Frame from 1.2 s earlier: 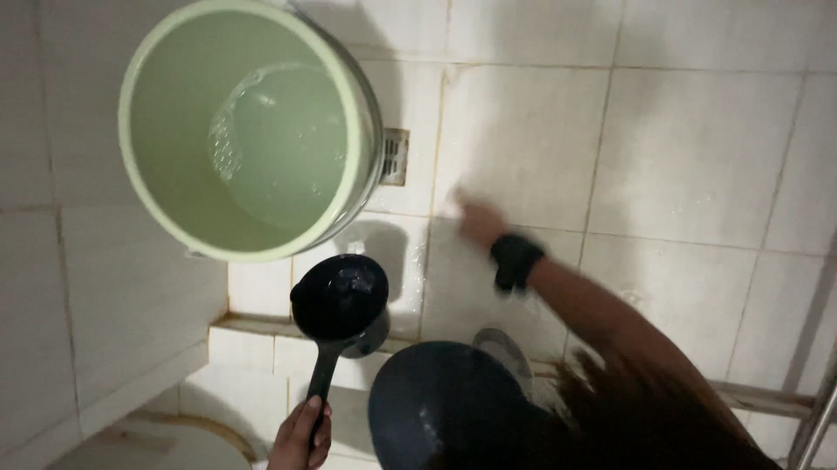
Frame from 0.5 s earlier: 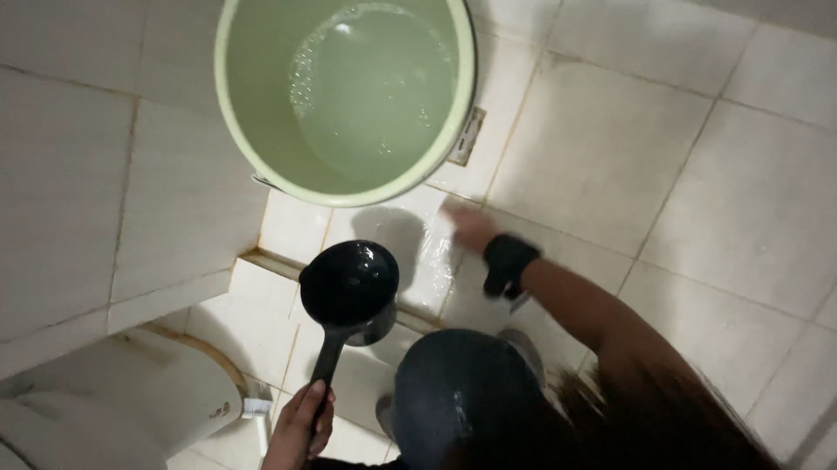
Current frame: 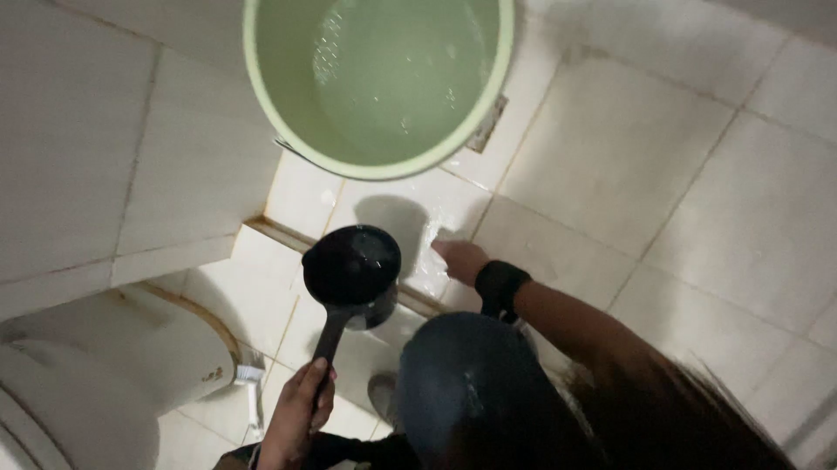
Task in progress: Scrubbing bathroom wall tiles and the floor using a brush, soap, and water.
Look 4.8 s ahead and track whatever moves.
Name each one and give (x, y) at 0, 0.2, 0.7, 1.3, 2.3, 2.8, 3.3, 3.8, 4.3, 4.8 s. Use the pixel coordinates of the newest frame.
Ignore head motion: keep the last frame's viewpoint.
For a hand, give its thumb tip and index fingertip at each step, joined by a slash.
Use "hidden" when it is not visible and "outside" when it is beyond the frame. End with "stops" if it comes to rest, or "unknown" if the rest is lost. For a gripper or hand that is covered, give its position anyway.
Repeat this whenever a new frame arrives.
black plastic water dipper: (351, 281) (344, 280) (302, 273) (163, 230) (55, 300) (37, 302) (38, 296) (37, 296) (43, 295) (63, 294)
small white scrub brush: (438, 248) (509, 165) (442, 230) (340, 175) (297, 196) (262, 172) (266, 170) (285, 184) (258, 162) (304, 183)
left hand: (319, 363)/(331, 380) (313, 364)/(328, 382) (280, 341)/(298, 354) (203, 290)/(202, 303) (78, 375)/(103, 382) (56, 379)/(81, 385) (58, 375)/(84, 382) (53, 376)/(85, 382) (63, 375)/(90, 382) (75, 370)/(102, 378)
right hand: (454, 257)/(440, 235) (502, 194)/(502, 160) (442, 242)/(421, 223) (311, 206)/(286, 172) (267, 221)/(243, 209) (217, 205)/(196, 182) (219, 201)/(198, 179) (224, 213)/(204, 190) (207, 200)/(192, 174) (252, 224)/(232, 201)

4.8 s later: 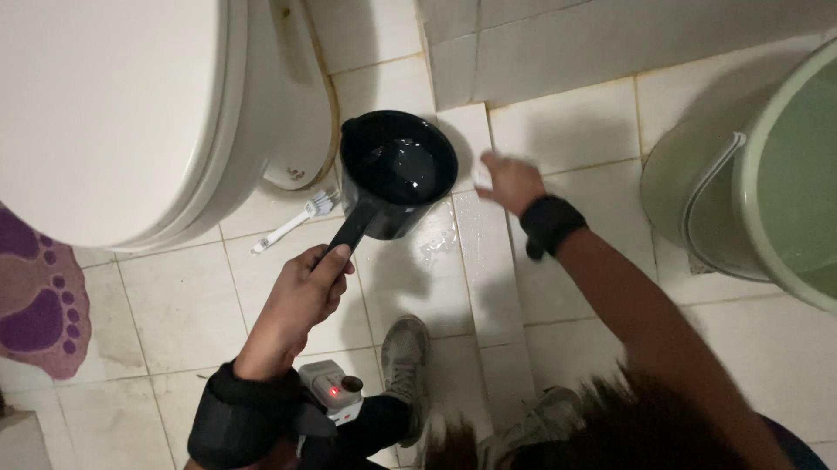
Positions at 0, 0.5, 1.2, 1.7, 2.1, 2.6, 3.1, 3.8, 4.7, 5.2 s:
black plastic water dipper: (395, 175) (392, 209) (224, 295) (172, 311) (188, 312) (323, 283) (430, 254) (429, 202) (471, 268) (588, 258)
small white scrub brush: (485, 174) (501, 124) (505, 155) stops
long-handled white brush: (296, 222) (296, 222) (296, 222) (296, 222) (318, 270) (418, 323) (644, 379) (682, 402) (634, 346) (633, 342)
left hand: (343, 248)/(348, 271) (348, 275)/(350, 299) (171, 379)/(191, 395) (119, 392)/(144, 406) (132, 386)/(154, 403) (285, 290)/(295, 315) (410, 235)/(411, 256) (423, 189)/(425, 205) (424, 296)/(417, 319) (565, 280)/(528, 282)
right hand: (475, 203)/(481, 169) (492, 159)/(501, 120) (373, 274)/(363, 254) (294, 269)/(268, 229) (324, 302)/(332, 284) (431, 333)/(412, 330) (638, 396)/(612, 380) (671, 417)/(644, 389) (618, 352)/(639, 325) (622, 349)/(629, 328)

